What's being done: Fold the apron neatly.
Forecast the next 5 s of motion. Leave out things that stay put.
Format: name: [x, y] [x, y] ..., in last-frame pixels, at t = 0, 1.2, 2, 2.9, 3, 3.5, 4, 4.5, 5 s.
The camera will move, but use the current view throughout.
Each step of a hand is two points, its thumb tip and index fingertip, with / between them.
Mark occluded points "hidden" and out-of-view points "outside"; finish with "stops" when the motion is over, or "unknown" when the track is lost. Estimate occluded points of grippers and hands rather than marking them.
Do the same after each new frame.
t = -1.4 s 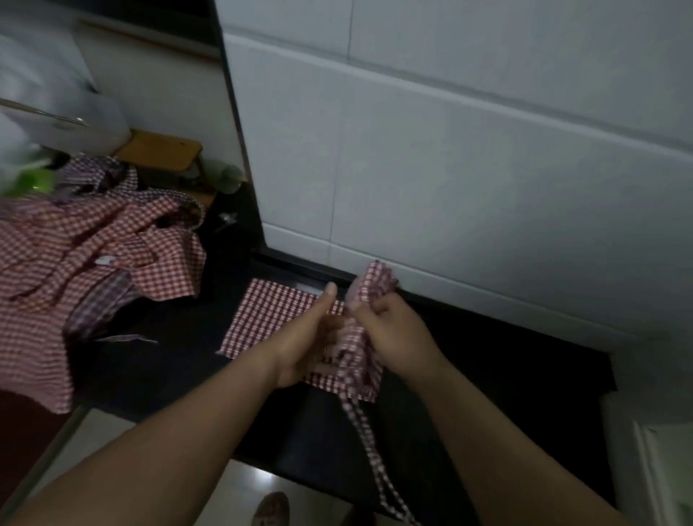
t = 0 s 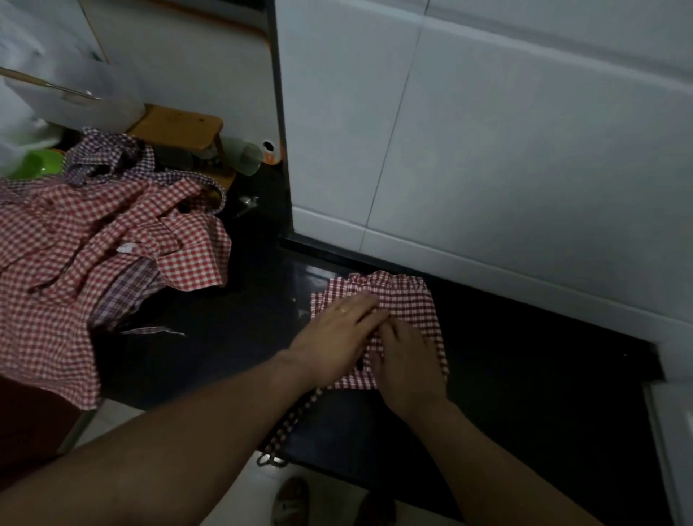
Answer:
red and white checkered apron: [377, 325] [355, 345] [364, 335] [340, 356] [341, 358] [343, 372] [339, 373] [354, 360] [380, 364]
left hand: [365, 339]/[382, 309] [368, 393]/[371, 344] [368, 375]/[376, 337] [330, 368]/[338, 358] [302, 353]/[313, 345] [338, 376]/[345, 360] [347, 380]/[346, 354] [361, 350]/[358, 330] [383, 345]/[371, 355]
right hand: [373, 352]/[377, 321] [425, 407]/[420, 412] [433, 386]/[433, 390] [356, 402]/[345, 381] [357, 423]/[345, 392] [412, 402]/[411, 393] [409, 422]/[419, 423] [415, 377]/[409, 393] [354, 359]/[337, 359]

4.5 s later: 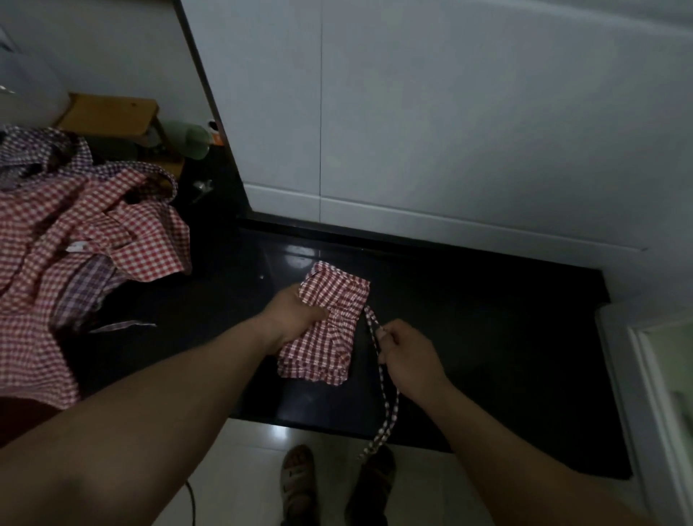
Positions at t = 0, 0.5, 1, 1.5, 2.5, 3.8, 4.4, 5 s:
red and white checkered apron: [325, 324] [349, 323] [354, 335] [357, 323] [348, 320] [338, 325] [352, 323] [358, 325]
left hand: [331, 314]/[326, 296] [348, 305]/[341, 318] [331, 305]/[331, 309] [343, 313]/[347, 305] [341, 326]/[327, 294] [325, 337]/[328, 316] [340, 310]/[339, 316] [327, 343]/[349, 320]
right hand: [383, 331]/[379, 346] [323, 323]/[306, 325] [395, 319]/[410, 308] [375, 321]/[374, 294] [386, 351]/[397, 365] [428, 308]/[434, 305] [382, 349]/[376, 348] [396, 338]/[388, 336]

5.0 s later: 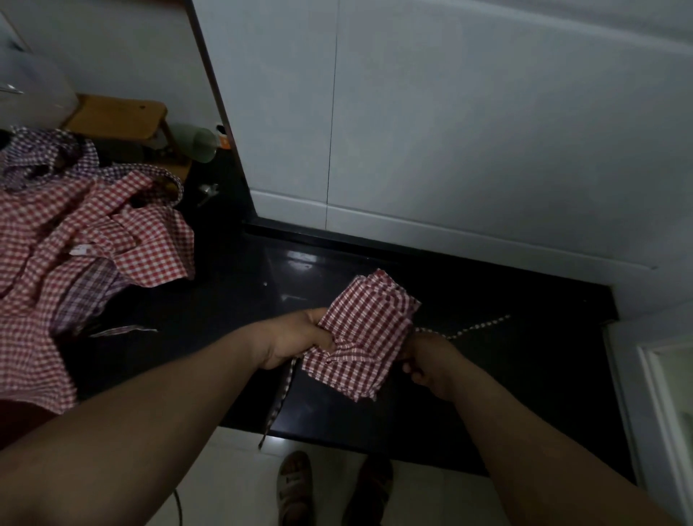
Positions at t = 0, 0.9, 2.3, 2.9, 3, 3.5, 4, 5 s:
red and white checkered apron: [362, 336] [352, 374] [378, 346] [378, 344] [377, 344] [374, 345] [374, 337] [354, 397]
left hand: [330, 354]/[353, 332] [356, 329]/[351, 306] [335, 353]/[347, 354] [304, 326]/[299, 326] [310, 323]/[303, 326] [372, 346]/[343, 324] [317, 339]/[319, 344] [342, 334]/[338, 343]
right hand: [400, 351]/[392, 349] [372, 335]/[377, 347] [404, 334]/[395, 336] [414, 319]/[407, 330] [404, 323]/[398, 331] [389, 332]/[384, 340] [345, 383]/[370, 338] [382, 377]/[365, 378]

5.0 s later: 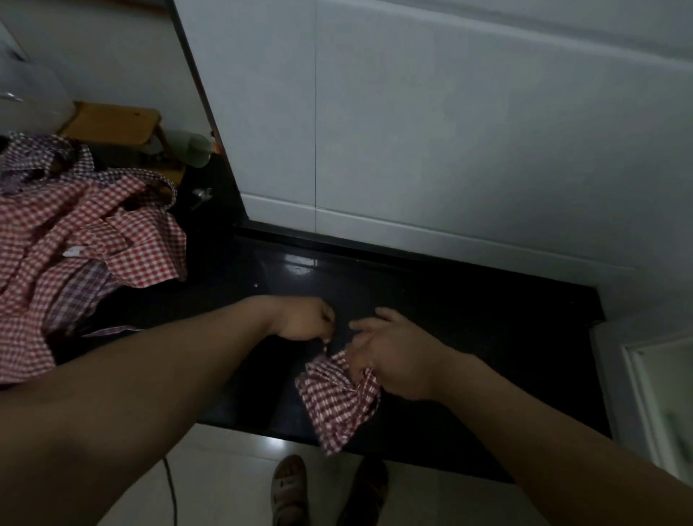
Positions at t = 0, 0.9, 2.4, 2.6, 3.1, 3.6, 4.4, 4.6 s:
red and white checkered apron: [339, 396] [370, 384] [370, 376] [370, 374] [360, 375] [361, 376] [371, 353] [365, 359]
left hand: [329, 334]/[325, 342] [356, 366]/[358, 353] [345, 383]/[361, 376] [341, 379]/[362, 357] [338, 311]/[335, 318] [380, 269]/[378, 250] [341, 296]/[379, 319] [353, 336]/[359, 338]
right hand: [366, 375]/[350, 377] [379, 323]/[380, 337] [427, 316]/[419, 319] [367, 339]/[369, 352] [385, 326]/[378, 328] [387, 311]/[374, 319] [379, 300]/[362, 311] [399, 299]/[389, 301]

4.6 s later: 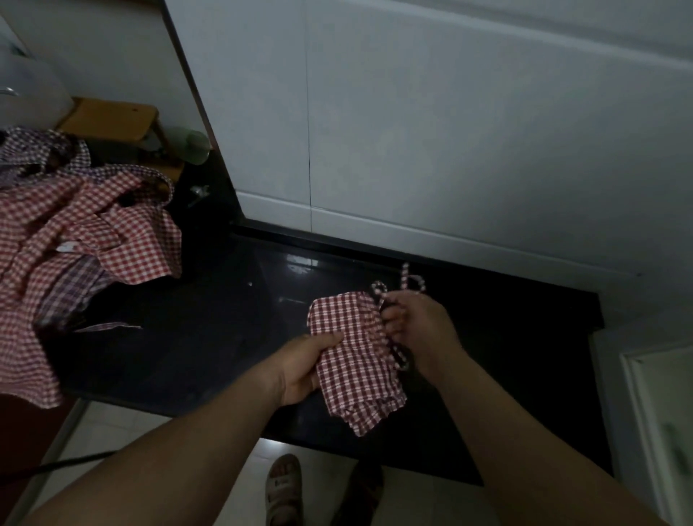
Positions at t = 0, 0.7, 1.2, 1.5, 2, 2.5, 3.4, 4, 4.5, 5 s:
red and white checkered apron: [356, 361] [357, 351] [377, 363] [376, 358] [371, 361] [362, 363] [364, 324] [360, 353] [361, 359] [362, 360]
left hand: [345, 337]/[352, 339] [339, 348]/[343, 340] [363, 287]/[369, 301] [320, 324]/[346, 334] [348, 317]/[356, 329] [352, 391]/[359, 399] [372, 323]/[401, 341] [346, 341]/[341, 336] [355, 304]/[359, 316] [357, 333]/[365, 312]
right hand: [392, 301]/[382, 303] [393, 223]/[371, 228] [362, 273]/[350, 285] [448, 355]/[437, 353] [416, 348]/[409, 356] [394, 324]/[388, 331] [402, 295]/[394, 305] [409, 319]/[404, 324] [366, 307]/[353, 317] [448, 310]/[451, 319]

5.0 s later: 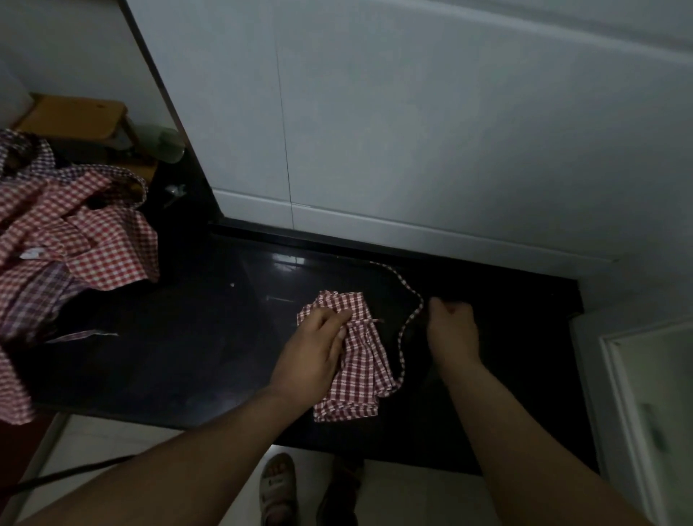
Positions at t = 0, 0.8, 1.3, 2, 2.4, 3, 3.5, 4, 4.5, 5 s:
red and white checkered apron: [349, 357] [339, 355] [323, 365] [326, 396] [312, 392] [320, 390] [323, 392] [319, 393] [323, 390] [350, 394]
left hand: [342, 330]/[350, 308] [364, 335]/[376, 314] [336, 337]/[347, 336] [360, 431]/[360, 426] [353, 408]/[355, 403] [360, 393]/[368, 385] [335, 328]/[353, 309] [326, 337]/[332, 341] [302, 353]/[306, 342] [365, 340]/[367, 352]
right hand: [433, 302]/[436, 311] [380, 337]/[366, 343] [343, 334]/[329, 346] [340, 318]/[332, 334] [370, 368]/[354, 358] [393, 287]/[383, 295] [348, 324]/[334, 331] [398, 315]/[390, 319] [402, 424]/[403, 433] [420, 338]/[412, 343]

